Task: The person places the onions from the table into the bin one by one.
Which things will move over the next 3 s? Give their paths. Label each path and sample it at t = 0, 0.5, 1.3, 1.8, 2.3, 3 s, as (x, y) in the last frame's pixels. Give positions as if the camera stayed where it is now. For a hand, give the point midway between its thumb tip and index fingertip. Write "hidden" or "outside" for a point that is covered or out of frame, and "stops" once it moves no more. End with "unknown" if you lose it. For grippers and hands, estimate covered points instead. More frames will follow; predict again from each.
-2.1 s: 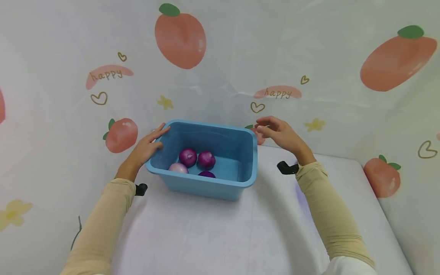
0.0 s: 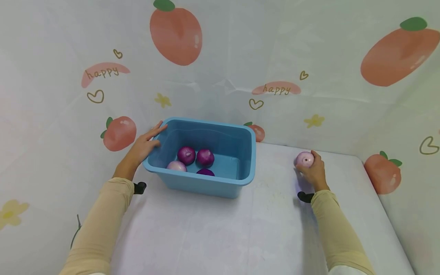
pale purple onion: (304, 161) (302, 151) (270, 122) (225, 118) (194, 132) (201, 145)
right hand: (306, 159) (301, 148) (265, 119) (219, 116) (187, 131) (196, 146)

